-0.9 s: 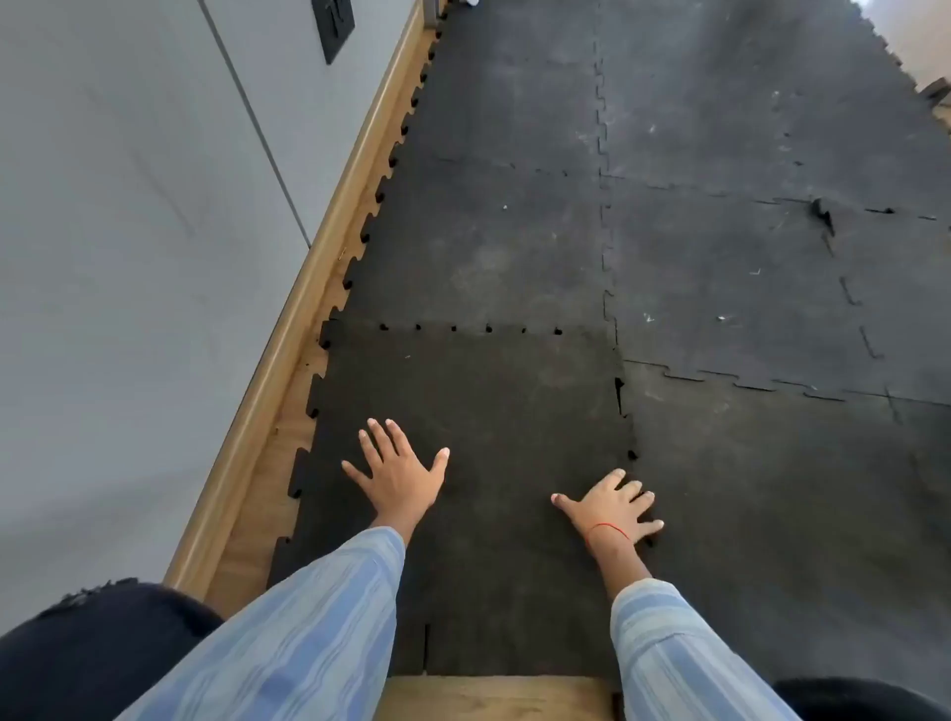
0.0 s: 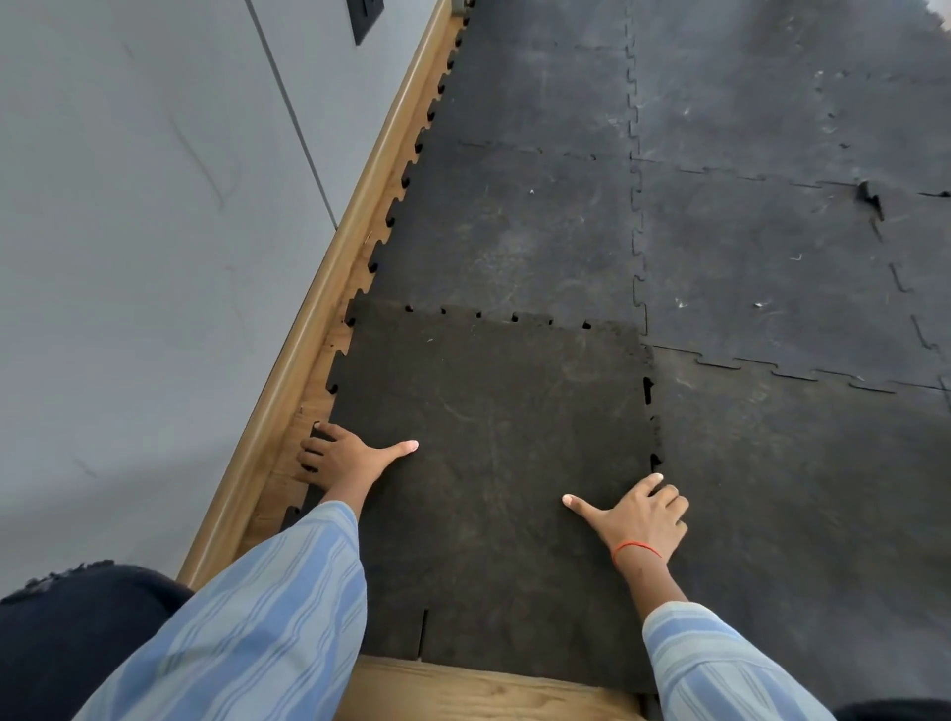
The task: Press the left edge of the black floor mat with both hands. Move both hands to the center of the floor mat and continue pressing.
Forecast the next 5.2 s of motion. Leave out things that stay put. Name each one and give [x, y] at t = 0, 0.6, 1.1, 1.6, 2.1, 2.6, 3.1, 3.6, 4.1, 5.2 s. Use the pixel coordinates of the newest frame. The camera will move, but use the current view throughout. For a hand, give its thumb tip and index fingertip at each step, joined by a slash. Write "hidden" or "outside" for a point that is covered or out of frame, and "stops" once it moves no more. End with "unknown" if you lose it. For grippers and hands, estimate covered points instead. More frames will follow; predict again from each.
black interlocking floor mat tile: [483, 476] [468, 486] [469, 483] [468, 483] [469, 480] [464, 481] [463, 475] stops
left hand: [415, 443]/[317, 423] [401, 449]/[309, 418] [401, 452]/[309, 421] [403, 449]/[310, 421] [406, 451]/[308, 420] [470, 463]/[381, 420] [544, 505]/[489, 415] [551, 507]/[494, 415] [552, 507]/[494, 414] [513, 481]/[503, 370]
right hand: [564, 494]/[663, 477] [556, 508]/[639, 515] [567, 500]/[644, 497] [582, 487]/[644, 481] [573, 489]/[646, 482] [570, 489]/[647, 463] [570, 500]/[643, 458] [588, 496]/[649, 474] [585, 497]/[648, 472] [579, 422]/[633, 381]

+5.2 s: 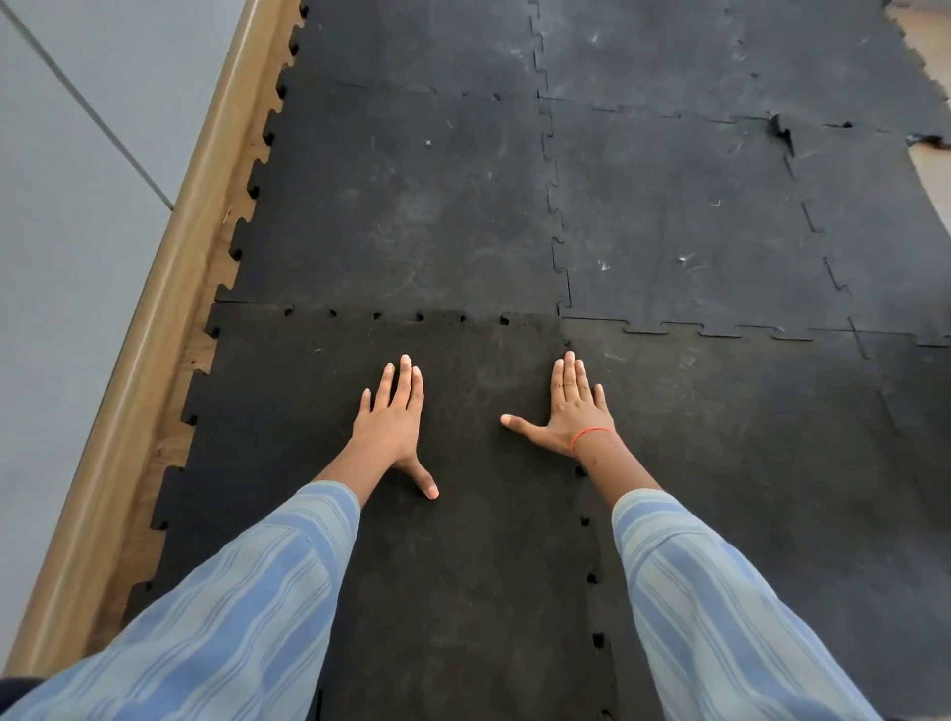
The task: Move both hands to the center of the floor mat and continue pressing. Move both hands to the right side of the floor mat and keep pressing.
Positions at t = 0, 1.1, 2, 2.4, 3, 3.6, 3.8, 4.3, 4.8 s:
left hand: [436, 498]/[413, 367] [368, 416]/[325, 317] [355, 406]/[296, 315] [427, 461]/[404, 393] [472, 555]/[458, 467] [472, 557]/[458, 467] [474, 561]/[458, 469] [474, 559]/[458, 466] [475, 561]/[456, 460]
right hand: [504, 419]/[560, 361] [426, 347]/[447, 318] [491, 383]/[533, 347] [507, 458]/[558, 425] [513, 582]/[584, 548] [509, 655]/[588, 638] [510, 657]/[590, 643] [521, 539]/[572, 512] [519, 469]/[567, 440]

